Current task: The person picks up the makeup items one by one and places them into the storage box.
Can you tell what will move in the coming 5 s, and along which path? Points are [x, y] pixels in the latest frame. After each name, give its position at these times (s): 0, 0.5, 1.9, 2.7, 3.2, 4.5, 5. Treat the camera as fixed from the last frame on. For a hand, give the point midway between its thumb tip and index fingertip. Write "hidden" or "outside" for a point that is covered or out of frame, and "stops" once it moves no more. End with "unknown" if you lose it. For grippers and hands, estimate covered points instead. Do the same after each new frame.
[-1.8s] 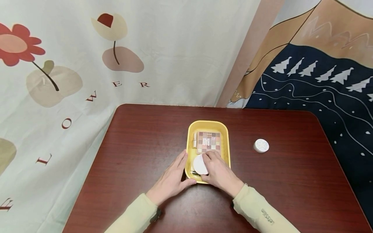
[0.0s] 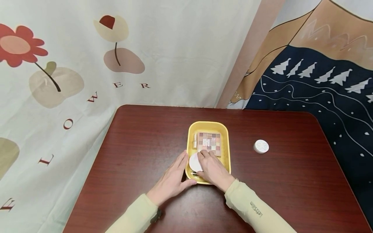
right hand: [192, 165] [192, 166] [200, 165] [209, 160] [216, 156] [233, 149] [238, 146]

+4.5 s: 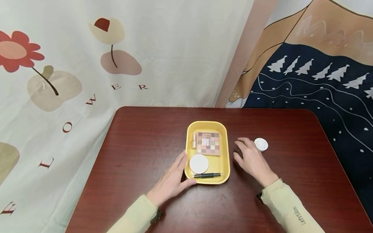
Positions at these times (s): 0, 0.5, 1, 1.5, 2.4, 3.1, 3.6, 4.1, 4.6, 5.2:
small round white cosmetic jar: [261, 144] [261, 144] [261, 144] [260, 145] [257, 145] [258, 144] [258, 144] [258, 144] [256, 143] [251, 144]
right hand: [231, 148] [237, 145] [241, 144] [245, 142] [250, 141] [252, 142] [254, 142] [255, 143] [251, 141] [245, 141]

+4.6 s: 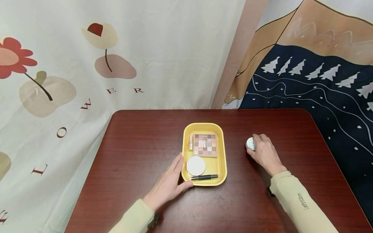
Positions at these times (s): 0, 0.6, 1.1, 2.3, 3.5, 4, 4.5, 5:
small round white cosmetic jar: [252, 144] [247, 144] [241, 146] [231, 149] [223, 154] [220, 155] [218, 157] [217, 157]
right hand: [247, 142] [241, 142] [236, 143] [225, 148] [216, 153] [213, 155] [211, 156] [209, 157]

